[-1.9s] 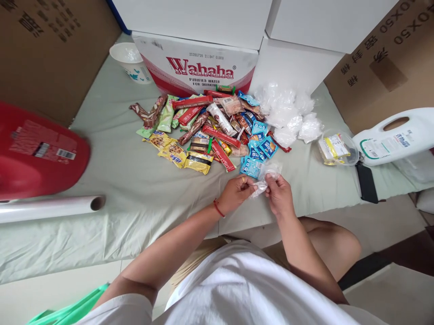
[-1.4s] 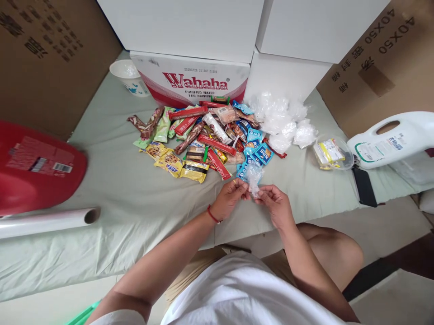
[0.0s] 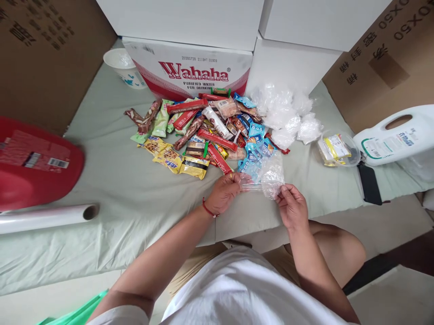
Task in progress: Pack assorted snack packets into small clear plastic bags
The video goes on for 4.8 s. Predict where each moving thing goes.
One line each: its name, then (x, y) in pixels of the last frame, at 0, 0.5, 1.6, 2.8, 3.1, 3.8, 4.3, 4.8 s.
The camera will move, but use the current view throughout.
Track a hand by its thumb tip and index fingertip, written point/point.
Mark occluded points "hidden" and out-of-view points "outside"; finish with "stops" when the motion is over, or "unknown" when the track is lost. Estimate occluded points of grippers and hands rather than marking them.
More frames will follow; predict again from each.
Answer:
clear plastic bag: (266, 178) (259, 191) (261, 198) (263, 189) (262, 188) (262, 194) (251, 218) (211, 224)
left hand: (245, 186)/(240, 184) (247, 181)/(249, 172) (228, 164)/(238, 173) (245, 181)/(240, 173) (239, 178)/(228, 173) (253, 192)/(249, 198) (207, 247)/(202, 248) (157, 250)/(168, 248)
right hand: (282, 186)/(281, 188) (266, 208)/(267, 215) (292, 195)/(295, 196) (264, 156)/(264, 156) (276, 155)/(276, 154) (282, 181)/(280, 182) (267, 163)/(264, 164) (198, 181)/(198, 181)

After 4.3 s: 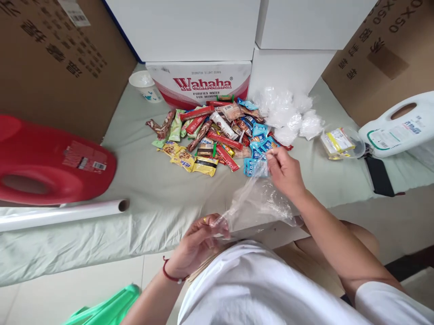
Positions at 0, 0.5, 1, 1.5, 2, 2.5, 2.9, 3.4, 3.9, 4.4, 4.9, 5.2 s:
clear plastic bag: (256, 204) (221, 213) (224, 195) (225, 196) (228, 196) (239, 202) (243, 206) (251, 199) (244, 204) (238, 202) (244, 203) (242, 201)
yellow snack packet with black stripe: (205, 166) (205, 166) (205, 166) (205, 166) (205, 166) (205, 166) (205, 166) (205, 166) (205, 166) (205, 166) (197, 174) (202, 152)
left hand: (219, 229)/(215, 232) (179, 229)/(187, 227) (234, 205)/(234, 190) (240, 206)/(233, 185) (239, 204)/(232, 184) (233, 192)/(226, 176) (236, 195)/(230, 177) (225, 199)/(224, 182) (232, 211)/(224, 191) stops
right hand: (268, 155)/(266, 157) (208, 175)/(208, 176) (240, 182)/(240, 168) (248, 197)/(244, 188) (260, 207)/(247, 202) (278, 231)/(274, 234) (275, 189)/(270, 184) (272, 163)/(271, 158) (201, 165)/(204, 158) (198, 145)/(202, 148) (197, 176)/(201, 165) (192, 152)/(206, 151)

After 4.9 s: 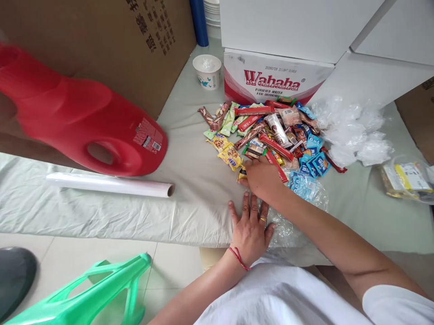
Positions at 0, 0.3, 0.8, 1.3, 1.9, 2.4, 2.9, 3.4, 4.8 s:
clear plastic bag: (285, 218) (284, 216) (300, 210) (284, 211) (285, 214) (284, 214) (286, 214) (276, 200) (284, 198)
yellow snack packet with black stripe: (243, 175) (254, 154) (274, 181) (300, 216) (287, 205) (294, 208) (294, 208) (294, 208) (295, 203)
yellow cookie packet: (231, 157) (231, 157) (222, 155) (288, 212) hidden hidden hidden hidden hidden
left hand: (274, 224)/(267, 201) (274, 224)/(267, 201) (271, 223)/(266, 206) (271, 219)/(266, 198) (261, 216)/(258, 198) (240, 248)/(262, 245) (250, 229)/(252, 230) (233, 198)/(231, 192) (291, 213)/(292, 200)
right hand: (243, 177)/(248, 166) (246, 153)/(256, 154) (224, 161)/(232, 145) (297, 224)/(288, 196) (289, 216)/(287, 196) (316, 255)/(311, 230) (337, 238)/(324, 235) (318, 196)/(324, 205) (291, 178)/(289, 177)

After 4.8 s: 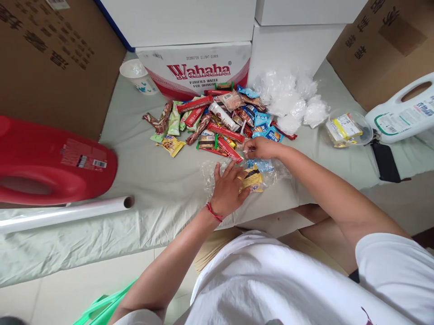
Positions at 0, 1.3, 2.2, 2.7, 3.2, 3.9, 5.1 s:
clear plastic bag: (248, 178) (240, 183) (230, 191) (229, 191) (228, 191) (238, 188) (237, 190)
yellow snack packet with black stripe: (252, 179) (247, 189) (239, 192) (236, 190) (236, 191) (238, 190) (240, 190)
left hand: (250, 188)/(249, 176) (233, 180)/(226, 170) (205, 185)/(203, 187) (208, 193)/(212, 194) (197, 197)/(194, 201) (223, 184)/(223, 156) (213, 198)/(210, 201)
right hand: (246, 157)/(246, 157) (253, 187)/(234, 185) (249, 196)/(234, 196) (247, 194)/(247, 203) (246, 195)/(247, 203) (243, 198)/(249, 209) (245, 208)/(234, 204)

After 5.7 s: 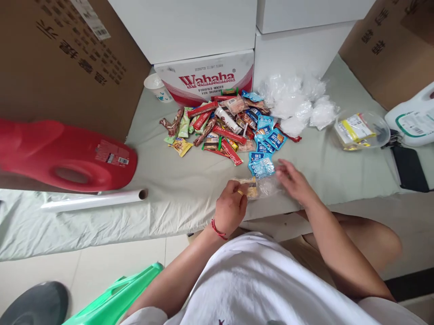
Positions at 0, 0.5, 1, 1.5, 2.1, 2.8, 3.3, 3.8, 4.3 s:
clear plastic bag: (256, 188) (263, 186) (238, 180) (237, 179) (238, 173) (337, 153) (372, 124) stops
yellow snack packet with black stripe: (249, 189) (250, 187) (237, 180) (238, 177) (238, 173) (337, 153) (372, 124) stops
left hand: (243, 194)/(249, 185) (247, 194)/(252, 184) (246, 198)/(253, 186) (242, 208)/(251, 187) (242, 181)/(243, 174) (257, 191)/(253, 186) (215, 203)/(216, 198) (219, 204)/(223, 201) (219, 204)/(223, 201)
right hand: (274, 174)/(275, 164) (285, 177)/(283, 171) (242, 176)/(243, 185) (237, 204)/(231, 183) (272, 196)/(267, 191) (335, 160)/(340, 155) (381, 113)/(378, 121) (398, 115)/(403, 113) (292, 123)/(290, 124)

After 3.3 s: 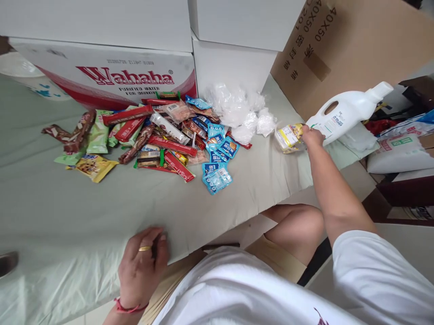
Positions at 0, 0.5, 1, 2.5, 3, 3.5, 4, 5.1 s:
clear plastic bag: hidden hidden (243, 132) (178, 210) (176, 206) (186, 198) (204, 204) (210, 195)
small crumpled plastic bag: hidden hidden hidden (221, 150) (252, 136) stops
left hand: (161, 238)/(163, 231) (168, 237)/(172, 231) (167, 238)/(173, 232) (163, 218)/(156, 229) (155, 212)/(153, 229) (161, 196)/(165, 203) (183, 196)/(188, 204) (201, 209)/(197, 209)
right hand: (302, 125)/(301, 130) (311, 127)/(313, 125) (242, 133)/(240, 134) (226, 157)/(222, 142) (247, 145)/(258, 134) (207, 216)/(195, 218) (220, 205)/(217, 194) (235, 194)/(232, 174)

